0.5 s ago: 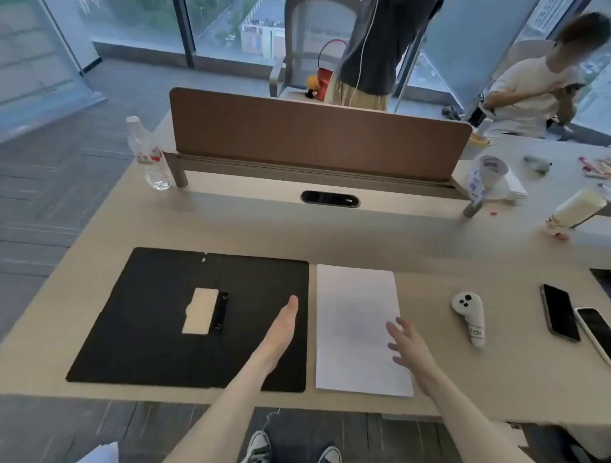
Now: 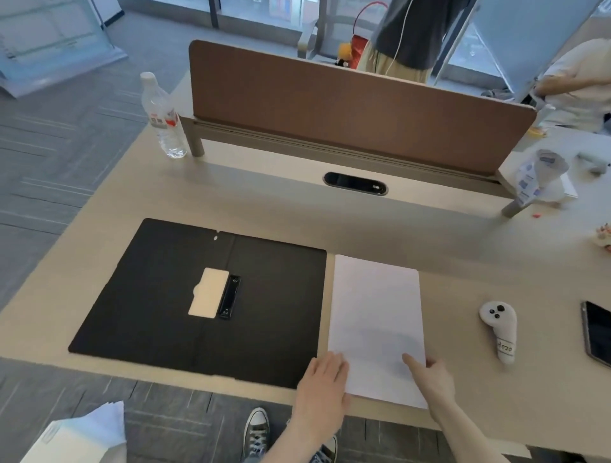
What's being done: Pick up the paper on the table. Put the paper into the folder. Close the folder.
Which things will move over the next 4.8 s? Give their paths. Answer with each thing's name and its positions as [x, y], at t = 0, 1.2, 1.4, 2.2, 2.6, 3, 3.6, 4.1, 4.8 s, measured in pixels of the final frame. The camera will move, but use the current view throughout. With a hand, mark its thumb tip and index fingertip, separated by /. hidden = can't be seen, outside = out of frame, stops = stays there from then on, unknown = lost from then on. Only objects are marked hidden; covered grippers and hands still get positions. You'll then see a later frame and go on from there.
stack of white paper: [376, 327] [318, 316] [297, 320] [286, 312] [284, 310] [276, 308] stops
left hand: [350, 412]/[344, 380] [276, 307]/[284, 302] [259, 306]/[264, 304] [233, 290]/[226, 292] [230, 289]/[223, 291] [230, 291]/[221, 290] [233, 293]/[221, 297] [137, 311]/[95, 311] [147, 283]/[132, 289]
right hand: [402, 355]/[420, 369] [341, 325]/[340, 314] [318, 323]/[321, 316] [307, 318]/[307, 311] [305, 315]/[305, 308] [298, 313]/[298, 304] [293, 310]/[318, 300] [289, 323]/[293, 297] [262, 308]/[274, 295]

